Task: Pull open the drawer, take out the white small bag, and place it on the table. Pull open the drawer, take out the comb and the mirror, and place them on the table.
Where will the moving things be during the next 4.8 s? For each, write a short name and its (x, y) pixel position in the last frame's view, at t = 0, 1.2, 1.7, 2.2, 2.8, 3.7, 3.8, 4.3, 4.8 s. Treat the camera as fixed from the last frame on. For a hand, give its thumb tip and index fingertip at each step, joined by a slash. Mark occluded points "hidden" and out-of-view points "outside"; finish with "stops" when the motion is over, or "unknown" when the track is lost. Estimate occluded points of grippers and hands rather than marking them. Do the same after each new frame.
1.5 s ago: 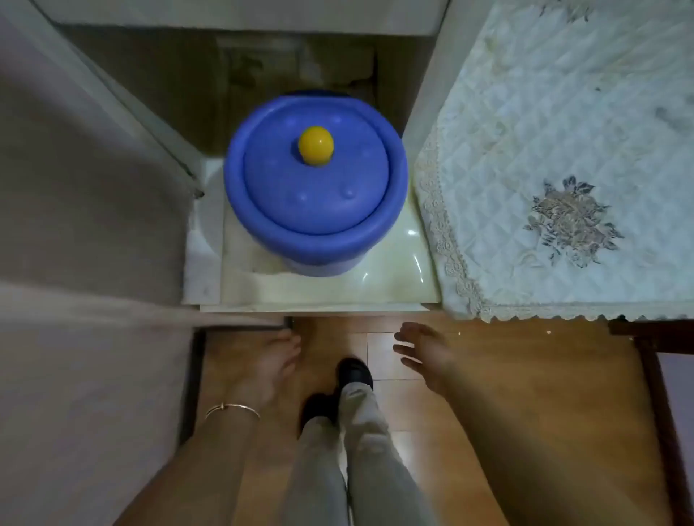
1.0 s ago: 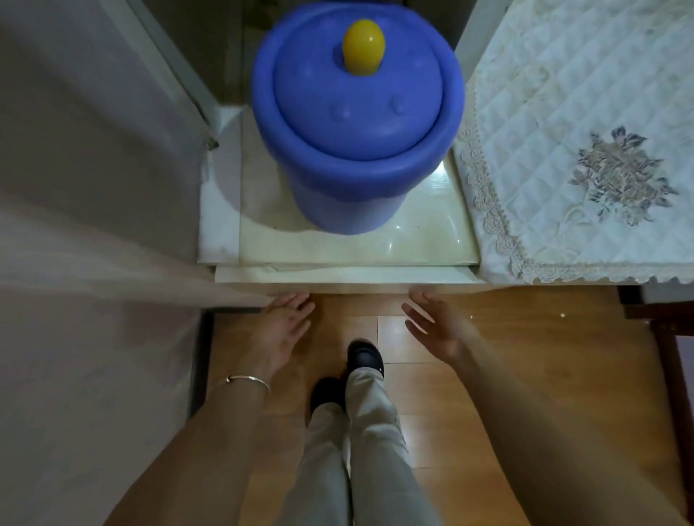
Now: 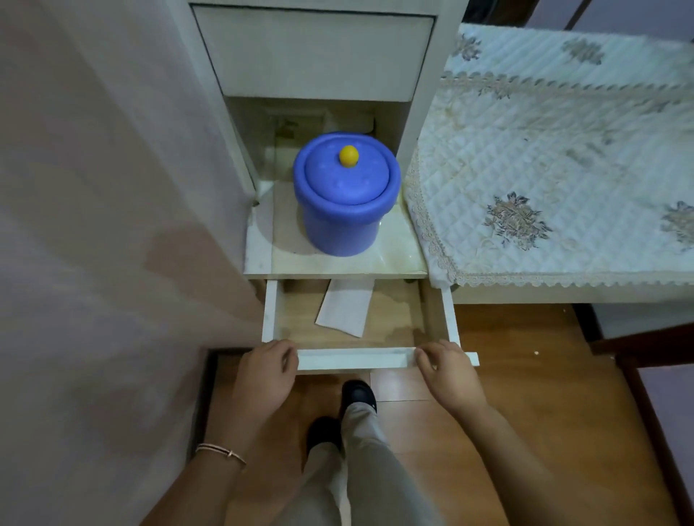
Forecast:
small white wooden drawer: (360, 325) (362, 358) (361, 363) (361, 363) (361, 363) (361, 361) (361, 360) (358, 356) (357, 308)
small white pouch: (347, 304) (347, 304) (351, 339) (393, 337) (452, 198) (472, 200) stops
left hand: (292, 347)/(295, 350) (279, 382)/(277, 358) (277, 374)/(260, 343) (291, 367)/(271, 337) (289, 357)/(273, 333) (281, 373)/(280, 354) (278, 388)/(282, 373) (301, 443)/(302, 434) (309, 319)/(298, 292)
right hand: (421, 348)/(418, 356) (380, 375)/(382, 380) (343, 343)/(360, 344) (408, 340)/(415, 335) (460, 198)/(482, 186) (401, 361)/(396, 353) (396, 409)/(395, 401) (402, 446)/(409, 428) (389, 331)/(405, 277)

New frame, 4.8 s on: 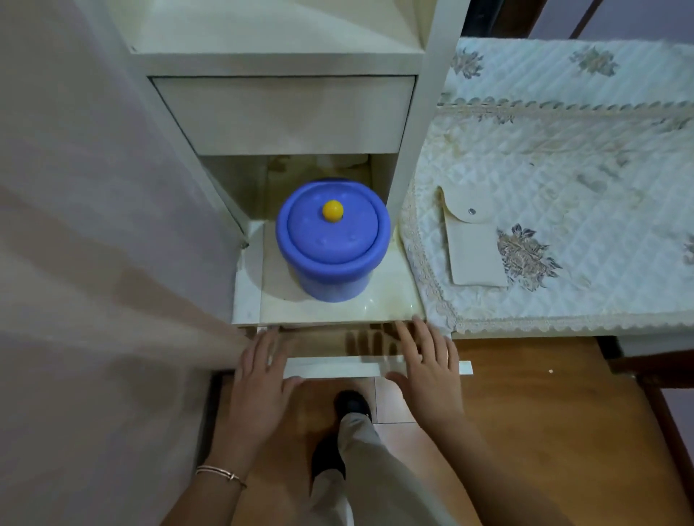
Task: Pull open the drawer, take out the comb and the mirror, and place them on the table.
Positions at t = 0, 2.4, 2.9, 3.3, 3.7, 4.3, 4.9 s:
small white wooden drawer: (352, 352) (339, 335) stops
wide white wooden drawer: (575, 333) (575, 333) (575, 333) (575, 333) (574, 336) (574, 340) (618, 352)
right hand: (385, 382)/(401, 324) outside outside outside (659, 381)/(650, 385) (636, 352)/(635, 348) (683, 346)/(672, 338)

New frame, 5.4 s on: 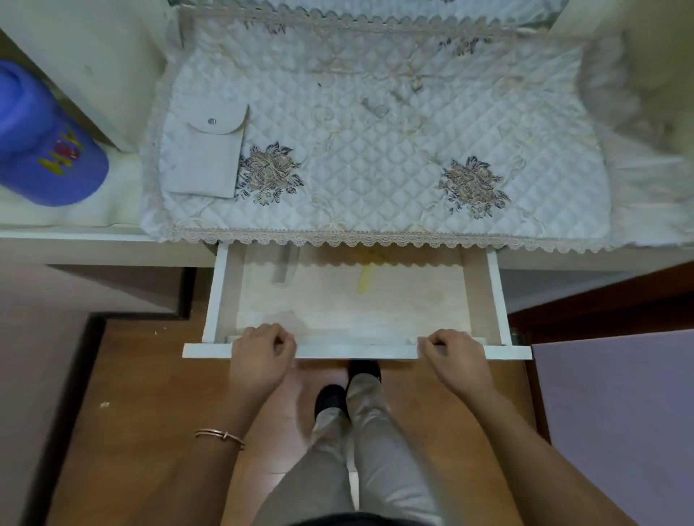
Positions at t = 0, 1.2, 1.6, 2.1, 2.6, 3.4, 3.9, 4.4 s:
wide white wooden drawer: (358, 302) (359, 339) (359, 339) (359, 339) (359, 339) (359, 339) (357, 342) (358, 297)
white comb: (286, 265) (282, 312) (285, 306) (290, 302) (295, 161) (299, 155) stops
yellow hand mirror: (369, 264) (369, 264) (357, 276) (332, 282) (374, 134) (372, 149) stops
left hand: (288, 334)/(286, 344) (284, 349)/(280, 335) (294, 324)/(266, 311) (289, 319)/(291, 316) (295, 171)/(287, 162) (296, 356)/(302, 350) (300, 443)/(296, 423) (304, 340)/(291, 310)
right hand: (421, 336)/(423, 348) (374, 351)/(378, 343) (364, 332)/(382, 327) (357, 339)/(360, 338) (369, 176)/(371, 177) (409, 351)/(409, 341) (411, 431)/(419, 425) (411, 346)/(425, 307)

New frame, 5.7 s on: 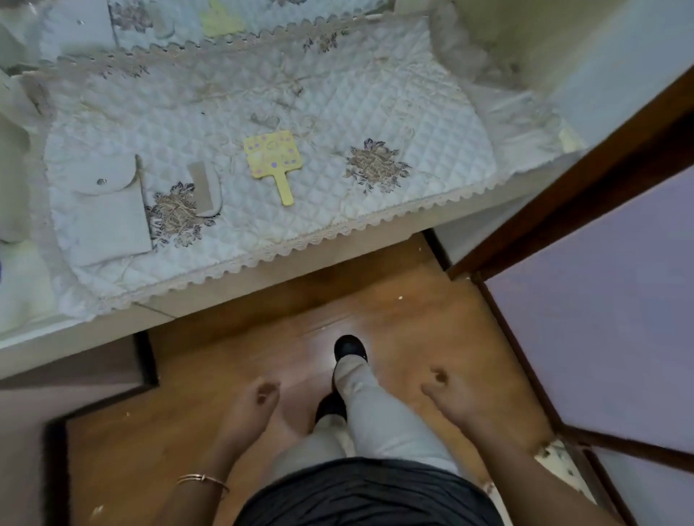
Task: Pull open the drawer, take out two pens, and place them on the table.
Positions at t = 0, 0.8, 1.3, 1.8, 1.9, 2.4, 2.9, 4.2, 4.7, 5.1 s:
small white wooden drawer: (488, 198) (488, 198) (488, 198) (488, 198) (488, 198) (492, 200) (496, 201) (529, 221) (538, 239) (528, 248)
left hand: (279, 390)/(286, 392) (427, 359)/(428, 362) (419, 323)/(428, 325) (422, 275)/(422, 278) (430, 287)/(430, 292) (477, 278)/(484, 275) (429, 237)/(440, 228) (509, 257)/(501, 269) (515, 280)/(508, 290) (525, 263)/(517, 273)
right hand: (423, 380)/(433, 372) (592, 399)/(587, 398) (581, 327)/(575, 336) (555, 251)/(549, 257) (553, 246)/(545, 251) (551, 237)/(549, 237) (500, 207)/(496, 204) (573, 235)/(567, 240) (588, 263)/(608, 269) (573, 254)/(573, 261)

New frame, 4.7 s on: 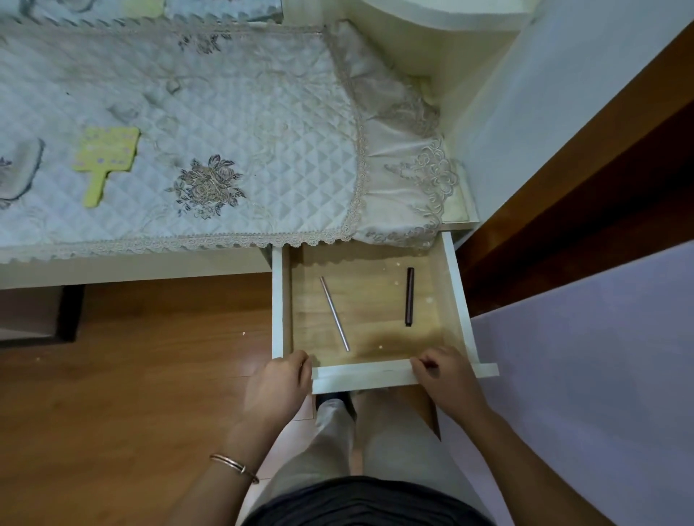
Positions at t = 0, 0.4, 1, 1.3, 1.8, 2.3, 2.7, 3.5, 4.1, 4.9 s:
small white wooden drawer: (371, 314) (370, 320) (370, 320) (370, 320) (370, 320) (370, 320) (370, 320) (371, 297) (361, 249) (374, 248)
thin silver pen: (335, 313) (335, 313) (342, 314) (335, 287) (228, 169) (217, 172) (218, 179) stops
black pen: (410, 297) (410, 297) (409, 299) (383, 285) (297, 174) (289, 163) stops
left hand: (308, 355)/(305, 363) (336, 338)/(332, 346) (346, 315)/(342, 317) (339, 295)/(338, 294) (227, 173)/(227, 170) (215, 176)/(212, 174) (295, 309)/(300, 309) (324, 350)/(318, 334) (304, 258)/(308, 224) (302, 395)/(296, 388)
right hand: (413, 360)/(420, 376) (409, 343)/(410, 351) (411, 311)/(410, 303) (382, 303)/(379, 291) (298, 177)/(298, 166) (287, 164)/(301, 152) (380, 307)/(378, 301) (416, 347)/(425, 322) (400, 254)/(409, 214) (428, 334)/(419, 314)

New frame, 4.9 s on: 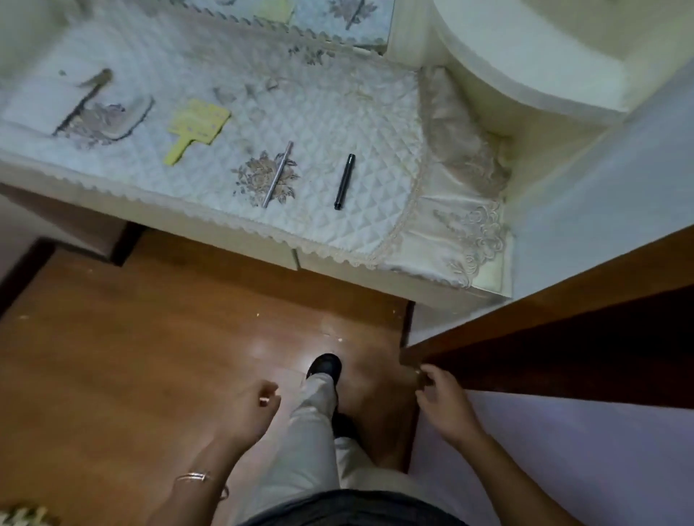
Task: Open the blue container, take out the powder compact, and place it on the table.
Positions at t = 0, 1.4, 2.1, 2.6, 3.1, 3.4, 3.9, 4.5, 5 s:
left hand: (276, 398)/(274, 388) outside outside outside outside outside outside outside outside
right hand: (417, 390)/(417, 367) (124, 397)/(128, 405) outside/(10, 249) (30, 295)/(29, 299) outside outside outside outside outside

